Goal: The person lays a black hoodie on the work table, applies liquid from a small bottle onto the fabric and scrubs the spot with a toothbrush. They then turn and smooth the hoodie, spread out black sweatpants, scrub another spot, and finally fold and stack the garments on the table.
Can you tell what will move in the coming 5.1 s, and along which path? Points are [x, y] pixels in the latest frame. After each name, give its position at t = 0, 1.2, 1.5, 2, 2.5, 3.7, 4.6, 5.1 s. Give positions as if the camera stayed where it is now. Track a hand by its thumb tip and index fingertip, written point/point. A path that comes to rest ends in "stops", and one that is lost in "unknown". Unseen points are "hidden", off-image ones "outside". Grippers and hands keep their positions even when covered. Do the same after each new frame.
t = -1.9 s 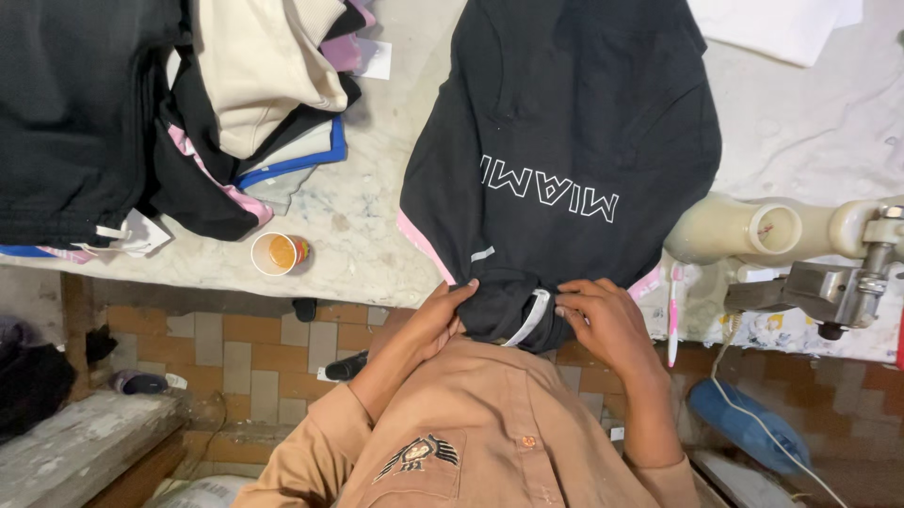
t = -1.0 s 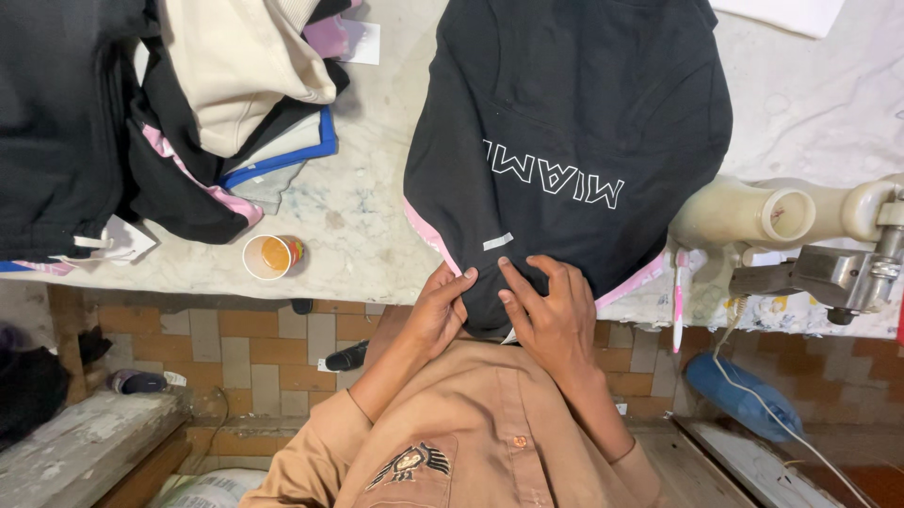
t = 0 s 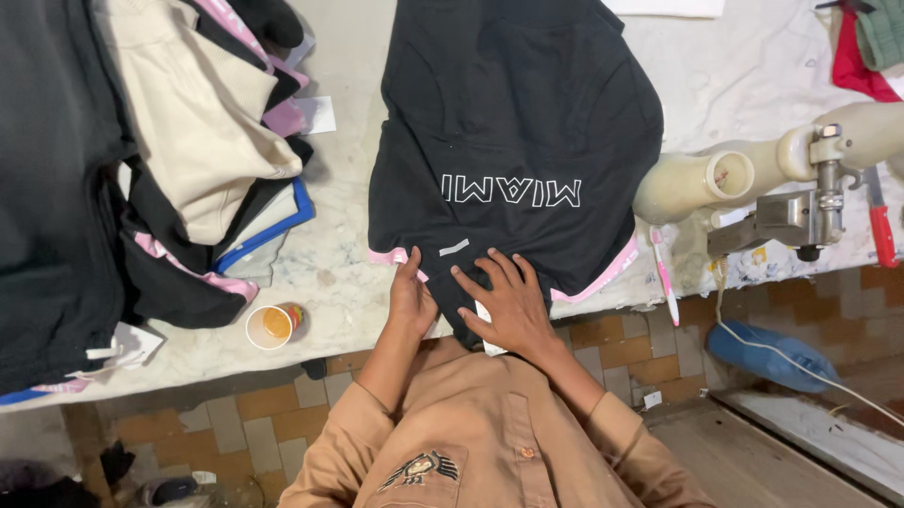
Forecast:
black MIAMI hoodie with pink trim: [516, 162] [496, 117] [500, 106] [492, 118] [482, 126] [482, 126] [512, 109] [493, 118]
small white dropper bottle: hidden hidden hidden outside [762, 185] [745, 183] [641, 219] [480, 219]
left hand: [418, 248]/[428, 244] [468, 244]/[443, 235] [464, 234]/[436, 225] [527, 170]/[526, 149] [625, 85]/[623, 73] [556, 153]/[557, 142] [476, 198]/[452, 181] [446, 227]/[386, 219]
right hand: [465, 311]/[459, 272] [651, 85]/[679, 81] [640, 82]/[650, 73] [855, 3]/outside [730, 182]/[761, 175] [696, 208]/[711, 190] [629, 225]/[633, 211] [480, 229]/[475, 215]

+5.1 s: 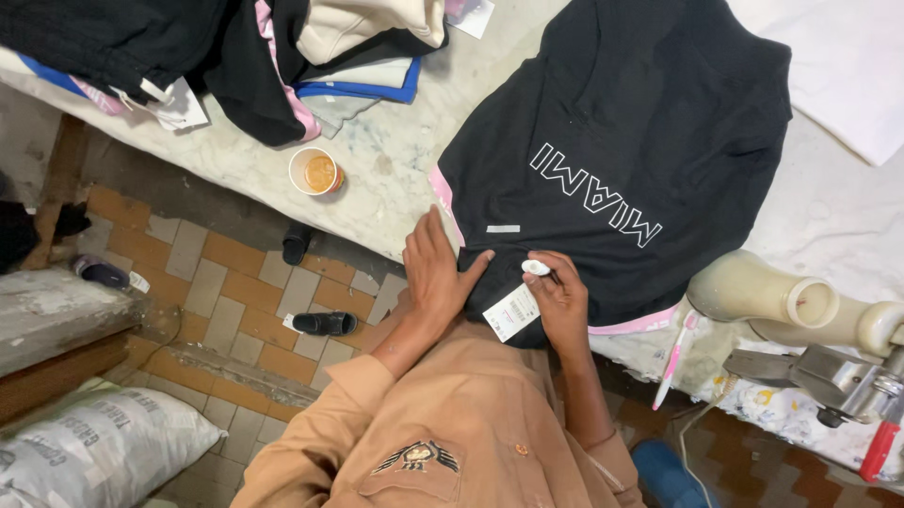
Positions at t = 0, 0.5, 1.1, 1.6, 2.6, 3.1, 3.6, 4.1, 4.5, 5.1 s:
black MIAMI hoodie with pink trim: [619, 169] [610, 173] [611, 172] [608, 169] [609, 163] [594, 177] [587, 178] [607, 175] stops
small white dropper bottle: [537, 268] [561, 262] [672, 344] [666, 320] [666, 320] [666, 320] [660, 359] [612, 290] [521, 258] [515, 261]
small grey sticker strip: [503, 229] [503, 229] [503, 229] [503, 229] [583, 227] hidden hidden hidden hidden hidden
left hand: [493, 250]/[436, 200] [474, 227]/[484, 210] [491, 249]/[499, 225] [491, 232]/[496, 221] [484, 225]/[495, 222] [484, 246]/[492, 225] [484, 253]/[489, 235] [488, 233]/[501, 235] stops
right hand: [527, 275]/[531, 258] [554, 265]/[568, 254] [663, 329]/[680, 337] [616, 299]/[628, 303] [591, 230]/[591, 230] [597, 340]/[604, 332] [642, 345]/[671, 354] [598, 292]/[622, 283] [511, 265]/[525, 252] [509, 265]/[524, 252]

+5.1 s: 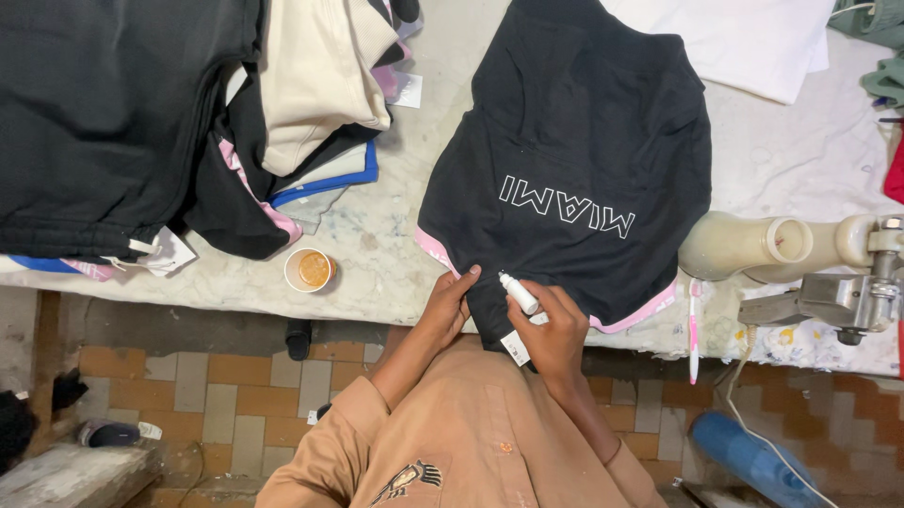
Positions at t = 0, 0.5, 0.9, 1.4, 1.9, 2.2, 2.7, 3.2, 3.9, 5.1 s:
small white dropper bottle: [520, 294] [512, 291] [517, 299] [635, 309] [680, 337] [673, 329] [673, 329] [673, 329] [673, 329] [531, 306]
pink and white toothbrush: [694, 332] [694, 332] [694, 332] [694, 332] [694, 332] [704, 329] [600, 311] [548, 277] [727, 303] [718, 325]
left hand: [476, 267]/[491, 268] [477, 268]/[492, 269] [477, 267]/[492, 268] [478, 270]/[491, 267] [499, 273]/[486, 251] [494, 271]/[484, 254] [487, 268]/[491, 263] [487, 284]/[493, 270] [499, 274]/[492, 255] [491, 286]/[491, 273]
right hand: [513, 298]/[523, 280] [508, 293]/[516, 274] [514, 298]/[523, 279] [621, 304]/[654, 305] [679, 330]/[716, 330] [689, 343]/[705, 332] [601, 332]/[607, 311] [554, 295]/[549, 275] [722, 320]/[729, 306] [528, 311]/[534, 289]

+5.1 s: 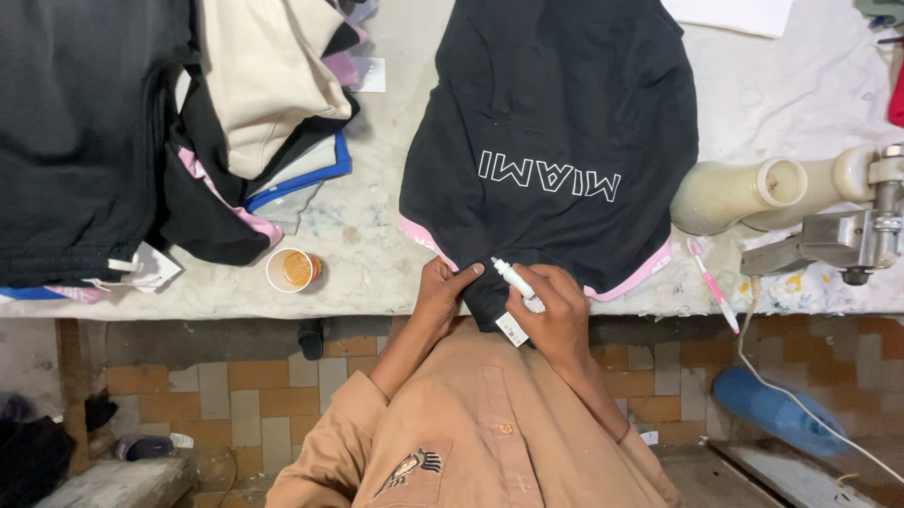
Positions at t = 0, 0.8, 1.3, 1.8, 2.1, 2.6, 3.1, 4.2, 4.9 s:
black MIAMI hoodie with pink trim: [551, 152] [554, 148] [552, 145] [552, 145] [549, 144] [546, 145] [554, 148] [540, 153] [530, 144]
small white dropper bottle: [517, 284] [510, 272] [506, 265] [589, 262] [693, 293] [691, 293] [691, 293] [691, 293] [699, 314]
pink and white toothbrush: [713, 286] [713, 286] [713, 286] [713, 286] [713, 286] [720, 279] [604, 279] [646, 252] [634, 257]
left hand: [480, 268]/[479, 254] [485, 265]/[487, 250] [488, 265]/[490, 250] [489, 256]/[488, 241] [488, 244]/[482, 229] [480, 237]/[476, 228] [482, 255]/[482, 241] [463, 246]/[472, 241] [456, 242]/[460, 245]
right hand: [516, 288]/[519, 266] [509, 274]/[508, 253] [508, 269]/[508, 245] [588, 271]/[597, 254] [680, 288]/[718, 285] [719, 302]/[737, 283] [613, 307]/[613, 281] [637, 298]/[660, 265] [690, 312]/[691, 310]

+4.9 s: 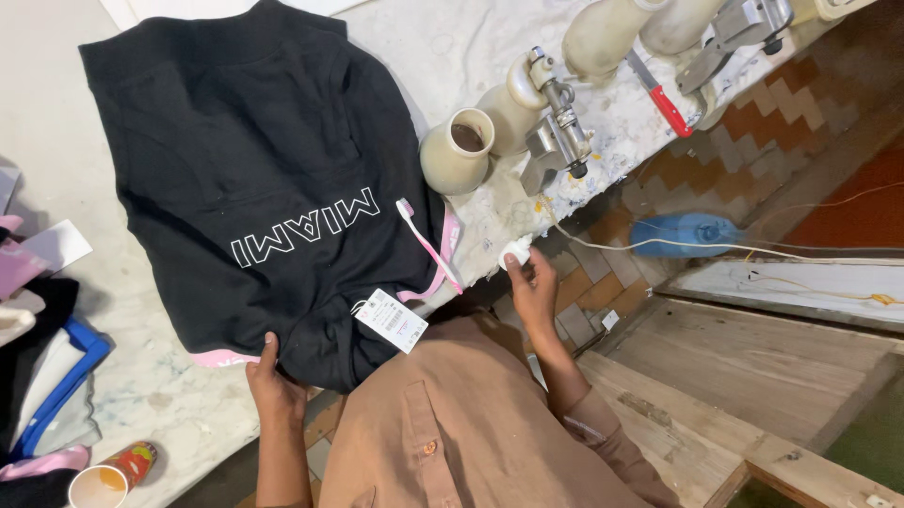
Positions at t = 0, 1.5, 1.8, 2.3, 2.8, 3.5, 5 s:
black MIAMI hoodie with pink trim: [280, 198] [282, 200] [282, 201] [289, 199] [289, 192] [272, 191] [260, 190]
small white dropper bottle: [516, 253] [508, 246] [510, 239] [551, 202] [514, 207] [315, 319] [434, 228]
left hand: [270, 332]/[284, 326] [270, 331]/[280, 321] [270, 330]/[284, 321] [273, 326]/[285, 316] [268, 322]/[278, 308] [302, 330]/[299, 317] [293, 319]/[286, 306]
right hand: [507, 255]/[511, 250] [496, 250]/[498, 250] [499, 244]/[498, 240] [536, 215]/[541, 195] [499, 227]/[502, 201] [308, 328]/[291, 314] [413, 248]/[426, 224]

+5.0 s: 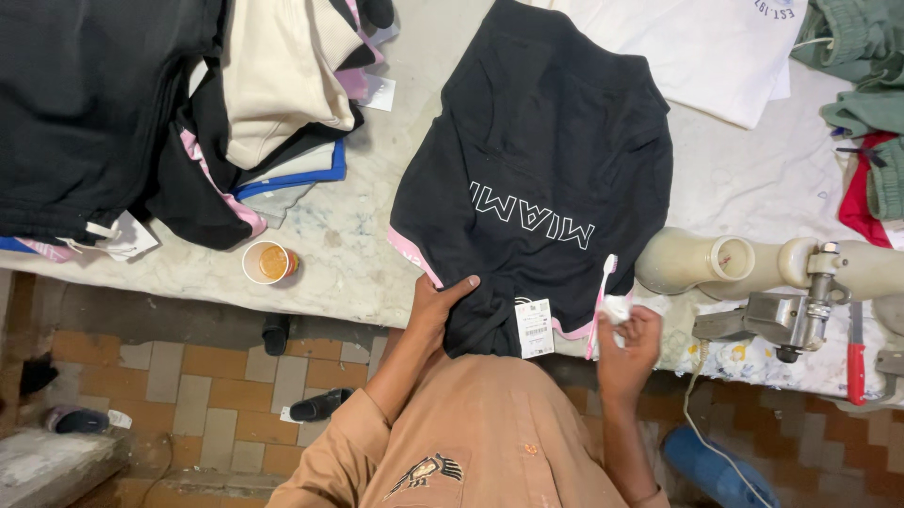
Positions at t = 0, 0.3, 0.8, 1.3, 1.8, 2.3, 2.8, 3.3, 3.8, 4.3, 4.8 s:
black MIAMI hoodie with pink trim: [540, 183] [537, 187] [533, 193] [537, 190] [539, 183] [531, 187] [517, 191] [509, 188] [521, 180] stops
small white dropper bottle: [616, 309] [671, 328] stops
pink and white toothbrush: [600, 302] [600, 302] [600, 303] [533, 274] [515, 280] [545, 295] [665, 369] [681, 323] [688, 341] stops
open plastic jar of dark liquid: [692, 261] [692, 261] [692, 261] [692, 261] [692, 261] [692, 261] [692, 261] [692, 261] [692, 261] [711, 259] [792, 248]
grey spray gun with plastic tank: [788, 299] [788, 299] [788, 299] [788, 299] [788, 299] [788, 299] [788, 299] [788, 299] [788, 299] [792, 309] outside
left hand: [474, 282]/[471, 268] [450, 253]/[459, 255] [470, 277]/[466, 266] [436, 268]/[453, 265] [436, 266]/[454, 263] [429, 269]/[441, 262] [409, 227]/[392, 203] [427, 259]/[398, 237] [655, 314]/[660, 235] [726, 291]/[721, 241] [801, 274]/[810, 227]
right hand: [599, 310]/[627, 304] [656, 316]/[694, 326] [589, 323]/[609, 306] [534, 297]/[527, 264] [523, 303]/[511, 273] [550, 316]/[548, 290] [650, 384]/[676, 361] [659, 323]/[682, 323] [716, 335]/[773, 357] [746, 309]/[775, 322] [882, 361]/outside

